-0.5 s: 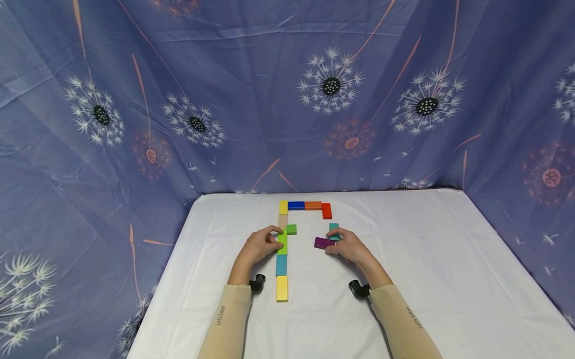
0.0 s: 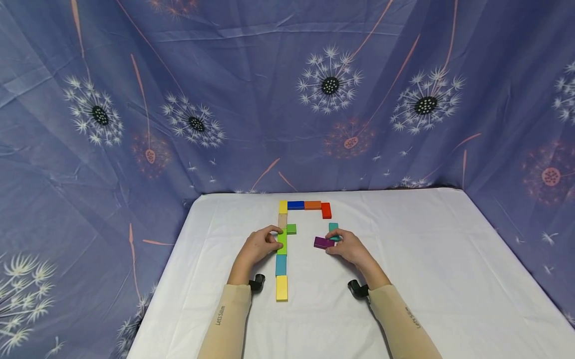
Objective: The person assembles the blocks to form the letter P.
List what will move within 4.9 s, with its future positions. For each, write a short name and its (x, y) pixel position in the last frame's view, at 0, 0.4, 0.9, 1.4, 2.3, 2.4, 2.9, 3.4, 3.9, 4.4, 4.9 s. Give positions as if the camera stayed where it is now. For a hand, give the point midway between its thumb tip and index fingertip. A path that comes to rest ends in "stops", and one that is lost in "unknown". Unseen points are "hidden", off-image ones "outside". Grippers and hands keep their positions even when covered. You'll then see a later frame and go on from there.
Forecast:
purple block: (323, 243) (323, 244) (322, 243) (322, 240) (315, 230) (314, 229) (309, 226) (307, 226) stops
right hand: (327, 247) (327, 247) (325, 245) (325, 242) (318, 231) (317, 230) (313, 227) (310, 227) stops

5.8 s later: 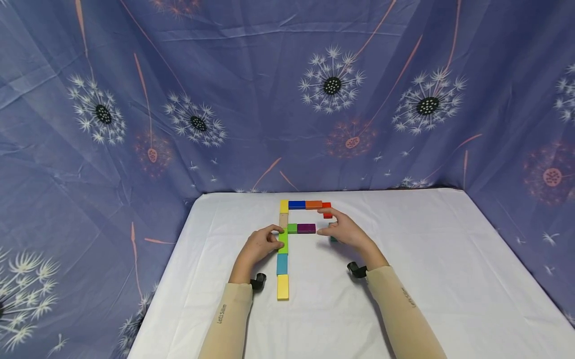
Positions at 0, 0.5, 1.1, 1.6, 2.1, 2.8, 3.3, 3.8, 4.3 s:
teal block: (333, 237) (333, 237) (333, 237) (334, 232) (332, 230) (327, 227) stops
right hand: (318, 223) (332, 228) (338, 233) (338, 234) (336, 232) (331, 229) stops

